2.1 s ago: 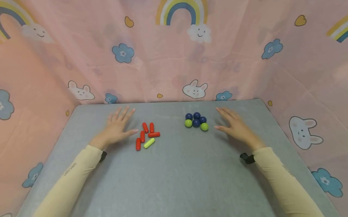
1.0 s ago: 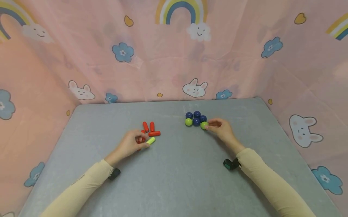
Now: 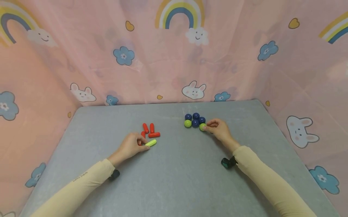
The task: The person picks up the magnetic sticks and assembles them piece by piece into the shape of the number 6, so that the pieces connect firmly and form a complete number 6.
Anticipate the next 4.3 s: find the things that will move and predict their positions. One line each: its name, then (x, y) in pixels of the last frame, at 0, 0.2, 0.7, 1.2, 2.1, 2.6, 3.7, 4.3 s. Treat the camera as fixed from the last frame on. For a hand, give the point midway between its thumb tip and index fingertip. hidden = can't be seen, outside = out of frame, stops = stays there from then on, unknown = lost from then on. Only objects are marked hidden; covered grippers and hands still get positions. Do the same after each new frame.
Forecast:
lime green magnetic stick: (151, 143) (152, 142) (160, 137) (171, 131) (184, 133) (187, 134) stops
lime green magnetic ball: (203, 127) (203, 127) (204, 128) (205, 129) (200, 132) stops
left hand: (154, 146) (155, 144) (163, 139) (174, 133) (186, 134) (189, 134) (189, 132) (188, 125)
right hand: (210, 126) (210, 126) (210, 126) (209, 127) (204, 130) stops

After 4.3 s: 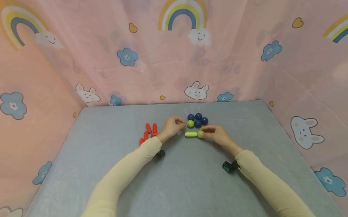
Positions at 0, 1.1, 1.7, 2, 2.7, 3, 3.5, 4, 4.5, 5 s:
lime green magnetic ball: (190, 124) (191, 124) (190, 125) (189, 125) (182, 130) (181, 132) stops
left hand: (190, 125) (194, 124) (194, 125) (193, 125) (186, 131) (185, 133) stops

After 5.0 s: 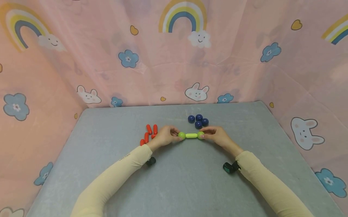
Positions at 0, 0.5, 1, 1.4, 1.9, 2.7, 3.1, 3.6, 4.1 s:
left hand: (186, 136) (186, 136) (185, 135) (171, 126) (153, 124) (154, 128) stops

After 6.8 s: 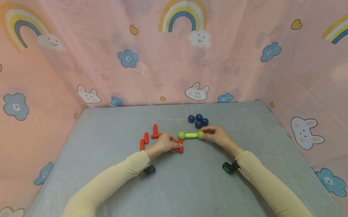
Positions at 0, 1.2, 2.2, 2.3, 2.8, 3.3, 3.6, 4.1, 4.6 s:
right hand: (204, 133) (205, 133) (204, 133) (204, 133) (204, 132) (212, 121) stops

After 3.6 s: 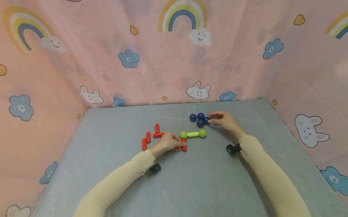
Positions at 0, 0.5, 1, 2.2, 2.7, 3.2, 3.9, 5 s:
dark blue magnetic ball: (207, 120) (207, 120) (208, 121) (208, 142) (195, 153) (190, 154) (187, 155) (184, 154)
right hand: (213, 118) (211, 118) (212, 118) (213, 139) (200, 150) (194, 152) (191, 152) (190, 151)

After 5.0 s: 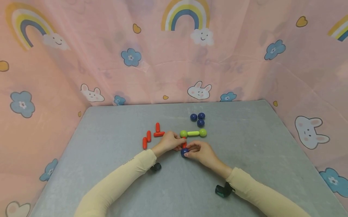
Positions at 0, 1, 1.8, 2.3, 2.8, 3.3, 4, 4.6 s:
red magnetic stick: (158, 128) (158, 128) (158, 128) (158, 128) (158, 127) (158, 126) (163, 128) (174, 153)
left hand: (190, 143) (189, 141) (164, 119) (162, 118) (165, 125) (164, 125) (170, 125) (181, 148)

